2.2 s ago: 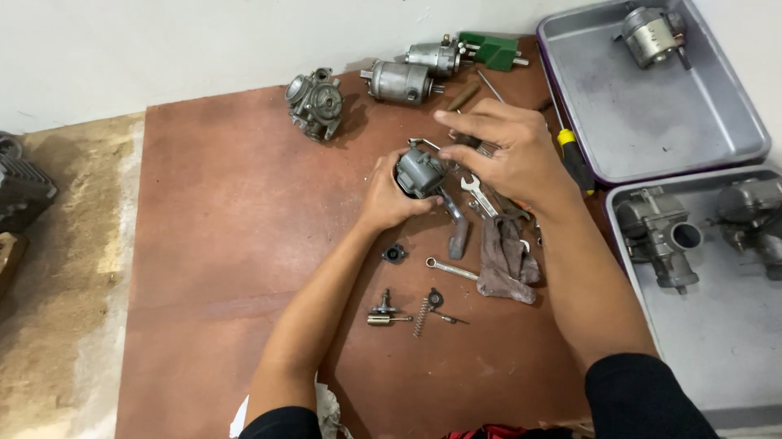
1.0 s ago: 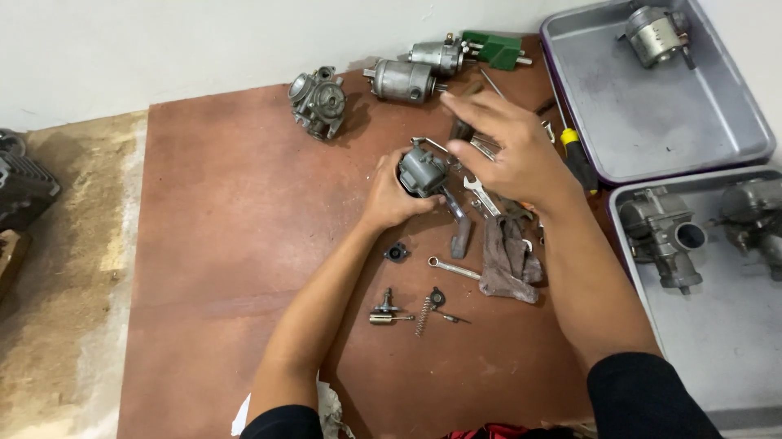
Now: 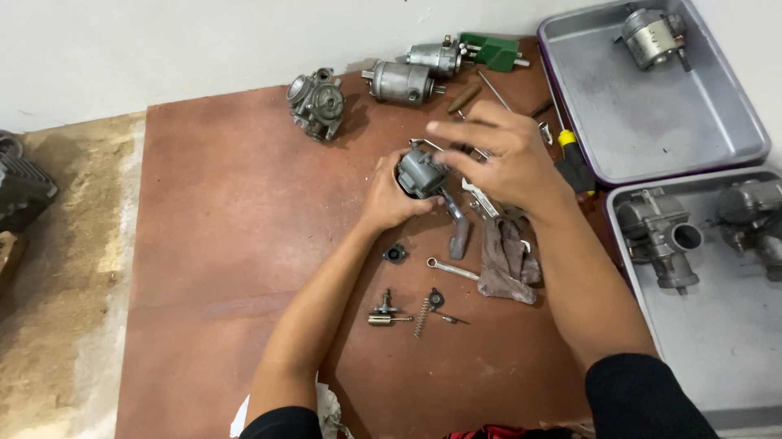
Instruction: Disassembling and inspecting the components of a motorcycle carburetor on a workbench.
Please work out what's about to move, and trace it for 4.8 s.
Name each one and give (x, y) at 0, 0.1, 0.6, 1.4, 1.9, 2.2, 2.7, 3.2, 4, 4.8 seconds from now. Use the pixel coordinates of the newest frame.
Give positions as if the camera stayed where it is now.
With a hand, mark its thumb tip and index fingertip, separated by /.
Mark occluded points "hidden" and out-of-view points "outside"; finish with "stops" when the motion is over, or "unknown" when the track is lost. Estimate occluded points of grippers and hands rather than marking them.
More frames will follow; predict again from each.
dark brown-handled screwdriver: (456, 148) (459, 143) (462, 137) (456, 142) (454, 144) (452, 153) (460, 137) (448, 149) (441, 156) (444, 167)
right hand: (440, 160)/(430, 128) (439, 157)/(432, 118) (444, 149)/(441, 110) (444, 151)/(435, 121) (440, 158)/(428, 126) (439, 160)/(429, 136) (447, 149)/(446, 119) (438, 157)/(432, 132) (434, 165)/(421, 139) (437, 171)/(416, 152)

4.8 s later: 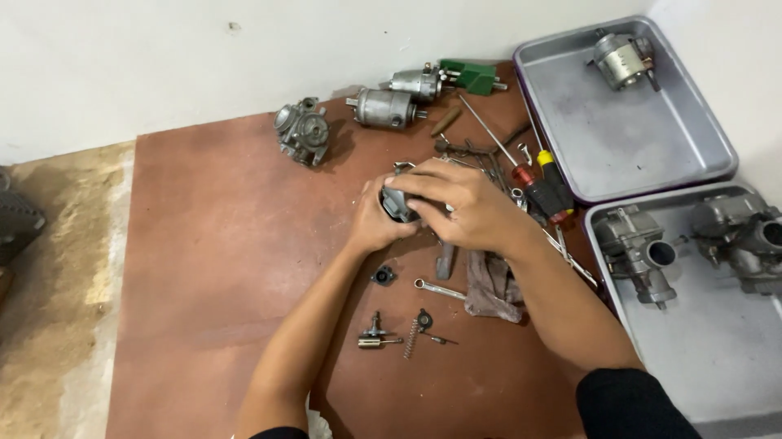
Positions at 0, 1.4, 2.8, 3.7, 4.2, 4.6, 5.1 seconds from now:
small grey carburetor body: (398, 201) (429, 185) (427, 188) (434, 185) (424, 181) (417, 173) (416, 177)
dark brown-handled screwdriver: (418, 198) (452, 167) (437, 168) (447, 130) (501, 141) (483, 175) (447, 167)
left hand: (423, 227)/(401, 174) (444, 217)/(430, 163) (445, 218)/(435, 165) (444, 215)/(433, 159) (445, 201)/(424, 152) (441, 184)/(409, 150) (436, 186)/(406, 156)
right hand: (412, 201)/(391, 184) (452, 176)/(433, 151) (445, 180)/(446, 168) (455, 134)/(447, 118) (502, 152)/(501, 139) (470, 188)/(469, 159) (418, 210)/(435, 170)

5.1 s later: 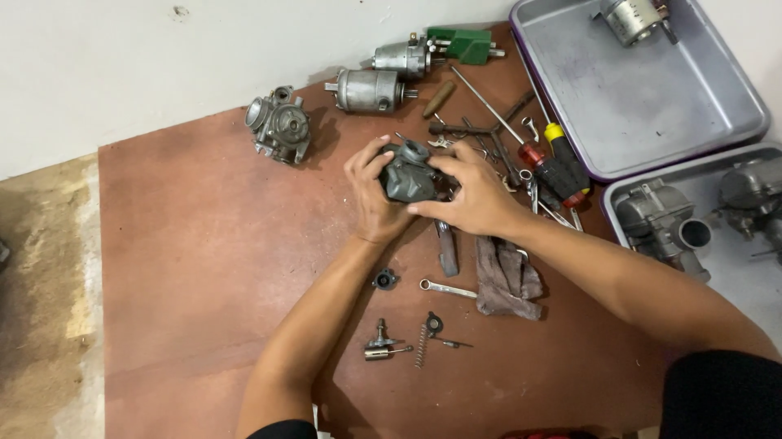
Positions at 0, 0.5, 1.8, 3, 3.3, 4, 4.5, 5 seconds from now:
small grey carburetor body: (408, 174) (385, 183) (371, 192) (376, 193) (390, 187) (403, 176) stops
dark brown-handled screwdriver: (442, 159) (409, 155) (442, 189) (441, 201) (450, 197) (455, 193) stops
left hand: (432, 182)/(395, 154) (395, 219)/(344, 146) (386, 217)/(343, 179) (394, 220)/(351, 178) (404, 217)/(366, 172) (418, 207)/(385, 165) stops
right hand: (414, 211)/(429, 163) (411, 198)/(397, 164) (444, 200)/(434, 181) (447, 208)/(435, 193) (455, 205)/(444, 188) (464, 198)/(455, 187) (459, 199)/(451, 189) (456, 202)/(448, 195)

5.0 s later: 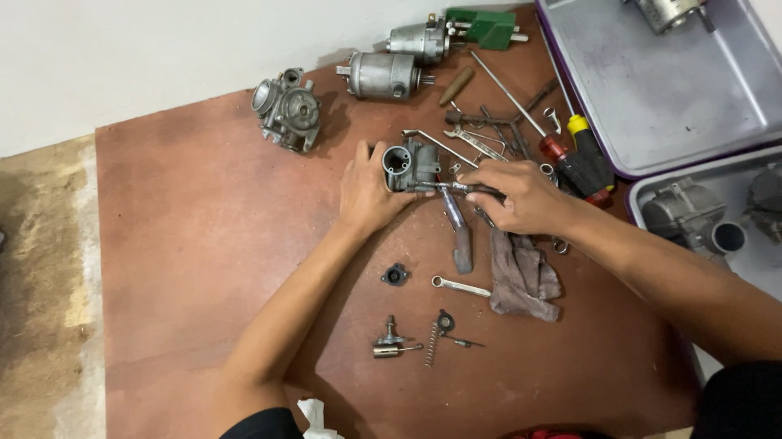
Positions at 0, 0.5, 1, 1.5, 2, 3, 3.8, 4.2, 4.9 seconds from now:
dark brown-handled screwdriver: (470, 188) (478, 164) (484, 162) (481, 163) (476, 155) (476, 156) (476, 155) (468, 155) (469, 157)
left hand: (428, 200)/(396, 154) (431, 205)/(398, 154) (425, 207)/(413, 143) (419, 210)/(415, 147) (411, 206)/(413, 148) stops
right hand: (470, 195)/(462, 187) (478, 174)/(474, 155) (484, 172)/(480, 152) (481, 171)/(476, 152) (476, 158)/(471, 146) (472, 159)/(473, 148) (469, 161)/(470, 152) (464, 155)/(455, 135) (462, 159)/(457, 145)

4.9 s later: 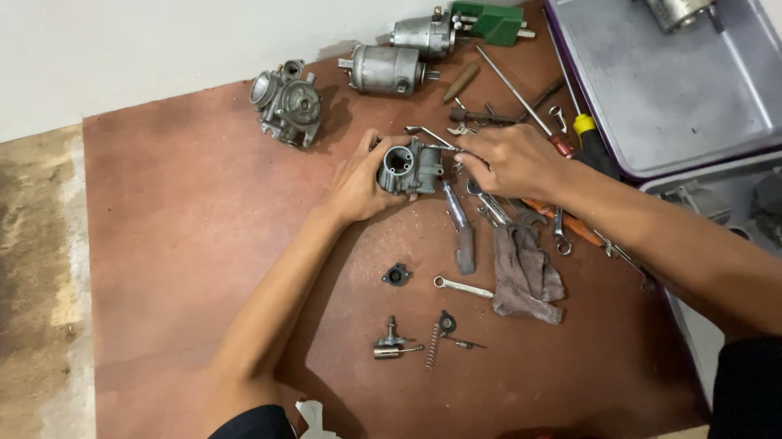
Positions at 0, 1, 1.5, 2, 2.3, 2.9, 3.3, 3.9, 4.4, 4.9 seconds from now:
dark brown-handled screwdriver: (469, 152) (457, 157) (459, 137) (455, 164) (459, 170) (478, 153) (450, 167) (446, 180) (458, 193) (458, 198)
left hand: (404, 198)/(409, 141) (417, 209)/(405, 113) (409, 186)/(386, 107) (389, 171)/(392, 132) (388, 145)/(396, 141) (400, 137)/(392, 155) (390, 134)/(382, 158) (390, 156)/(390, 141) (402, 169)/(383, 150) (403, 167)/(383, 152)
right hand: (463, 155)/(457, 141) (432, 196)/(450, 151) (423, 168)/(446, 145) (430, 134)/(432, 147) (435, 134)/(435, 153) (459, 163)/(459, 140) (423, 195)/(425, 146) (423, 205)/(422, 156) (457, 198)/(454, 184) (455, 198)/(452, 187)

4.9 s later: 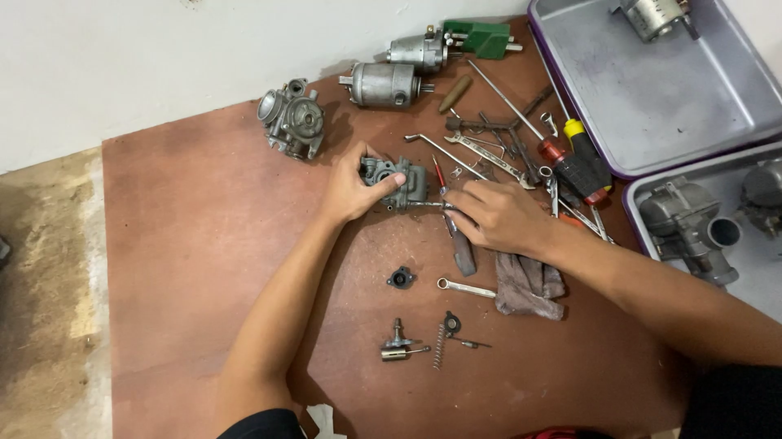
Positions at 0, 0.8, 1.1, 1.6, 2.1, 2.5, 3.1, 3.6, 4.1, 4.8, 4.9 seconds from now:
dark brown-handled screwdriver: (455, 206) (453, 206) (449, 208) (450, 219) (446, 217) (444, 215) (445, 222) (462, 193) stops
left hand: (401, 179)/(383, 165) (394, 173)/(377, 165) (385, 168)/(377, 165) (373, 171)/(385, 169) (405, 183)/(378, 167) (402, 178)/(375, 168) (390, 169)/(378, 169) (389, 167)/(383, 171) (396, 181)/(383, 174) stops
right hand: (452, 207)/(449, 196) (444, 211)/(438, 200) (443, 210)/(437, 196) (442, 221)/(435, 210) (449, 220)/(427, 208) (443, 224)/(421, 216) (442, 228)/(424, 222) (459, 195)/(441, 186) (457, 193)/(433, 184) (454, 195)/(431, 186) (451, 193)/(429, 184)

